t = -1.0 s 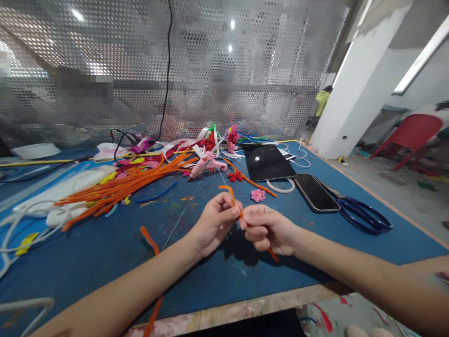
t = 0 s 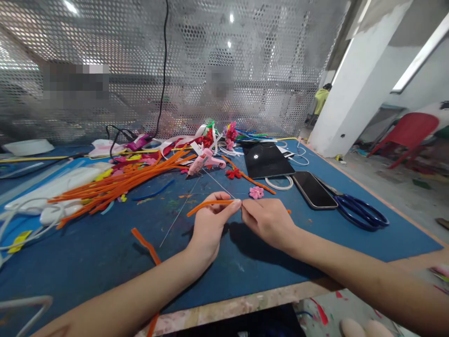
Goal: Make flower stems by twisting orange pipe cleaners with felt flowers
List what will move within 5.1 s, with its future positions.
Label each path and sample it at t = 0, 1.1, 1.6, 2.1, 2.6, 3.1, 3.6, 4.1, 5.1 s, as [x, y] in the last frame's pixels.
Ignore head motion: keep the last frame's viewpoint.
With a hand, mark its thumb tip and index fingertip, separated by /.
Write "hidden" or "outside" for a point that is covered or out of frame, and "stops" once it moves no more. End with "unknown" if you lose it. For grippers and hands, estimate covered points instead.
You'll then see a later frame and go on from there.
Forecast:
orange pipe cleaner: [240, 203] [241, 210] [239, 212] [240, 221] [239, 211] [243, 192] [244, 208] [243, 194] [239, 205]
left hand: [241, 203]/[228, 199] [240, 207]/[238, 202] [242, 218]/[248, 199] [241, 226]/[223, 214] [242, 205]/[223, 199] [236, 197]/[226, 187] [237, 207]/[230, 200] [231, 200]/[234, 189] [241, 206]/[235, 209]
right hand: [243, 210]/[251, 221] [240, 213]/[248, 225] [239, 222]/[249, 231] [243, 228]/[254, 235] [237, 213]/[240, 224] [244, 199]/[251, 206] [244, 216]/[251, 222] [246, 198]/[245, 209] [245, 210]/[249, 213]

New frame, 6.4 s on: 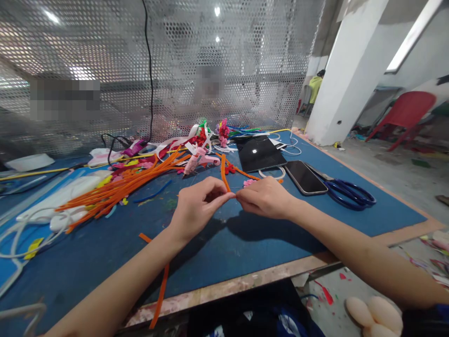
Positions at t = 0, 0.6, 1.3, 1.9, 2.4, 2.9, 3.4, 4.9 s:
left hand: [233, 197]/[227, 195] [229, 199]/[234, 195] [229, 191]/[226, 185] [227, 193]/[234, 190] [227, 201]/[233, 196] [229, 193]/[225, 194] [223, 195]/[232, 190] [227, 194]/[224, 194]
right hand: [240, 199]/[244, 203] [241, 197]/[244, 201] [240, 196]/[242, 202] [236, 195]/[237, 199] [236, 197]/[233, 201] stops

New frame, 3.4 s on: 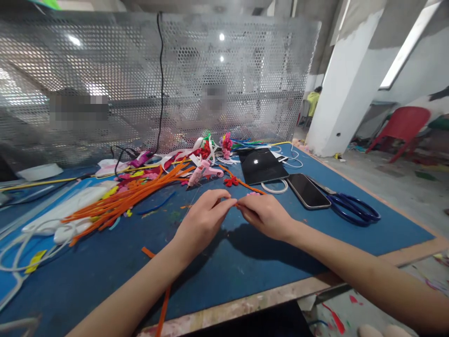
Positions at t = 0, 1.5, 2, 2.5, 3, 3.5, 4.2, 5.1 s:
left hand: [229, 209]/[238, 204] [233, 208]/[230, 208] [231, 211]/[233, 210] [235, 209]/[230, 214] [232, 210]/[240, 204] [230, 213]/[241, 204] [231, 208]/[231, 210] [230, 212]/[235, 205]

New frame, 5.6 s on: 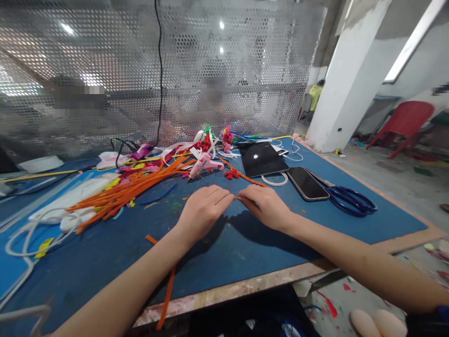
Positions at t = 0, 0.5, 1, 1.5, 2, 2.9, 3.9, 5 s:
orange pipe cleaner: [173, 273] [173, 273] [173, 273] [173, 273] [173, 273] [173, 273] [159, 278] [197, 186]
left hand: [230, 203]/[233, 200] [234, 192]/[234, 204] [233, 198]/[233, 198] [226, 203]/[238, 196] [232, 202]/[236, 203] [231, 202]/[238, 196] [173, 269]/[181, 255] [233, 191]/[234, 194]

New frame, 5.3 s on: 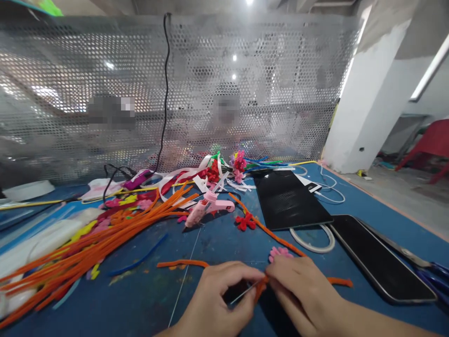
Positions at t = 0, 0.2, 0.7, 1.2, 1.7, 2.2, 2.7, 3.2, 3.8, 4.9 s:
orange pipe cleaner: [267, 279] [266, 285] [265, 290] [263, 271] [264, 269] [265, 273] [260, 280] [264, 281] [260, 268] [262, 274]
left hand: [257, 289]/[269, 285] [263, 300]/[272, 294] [266, 291]/[260, 295] [258, 273]/[266, 272] [258, 270]/[262, 269] [257, 276]/[268, 274] [265, 287]/[254, 285] [260, 282]/[264, 282] [259, 269]/[248, 266] [258, 273]/[258, 267]
right hand: [276, 284]/[266, 293] [277, 288]/[268, 298] [272, 293]/[268, 306] [266, 274]/[269, 291] [268, 275]/[268, 290] [270, 276]/[269, 291] [266, 289]/[265, 303] [265, 278]/[272, 301] [262, 272]/[263, 289] [262, 271]/[268, 280]

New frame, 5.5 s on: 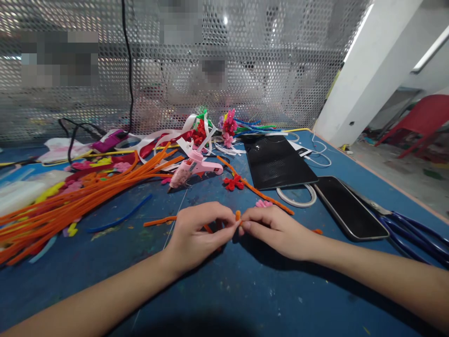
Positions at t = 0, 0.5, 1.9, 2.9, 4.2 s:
orange pipe cleaner: [239, 219] [239, 224] [302, 216] [246, 245] [242, 231]
left hand: [234, 223]/[234, 224] [232, 232]/[242, 234] [237, 253]/[254, 253] [231, 247]/[234, 250] [232, 237]/[238, 235]
right hand: [245, 226]/[242, 238] [245, 229]/[241, 242] [250, 241]/[254, 253] [257, 253]/[260, 261] [253, 246]/[247, 237]

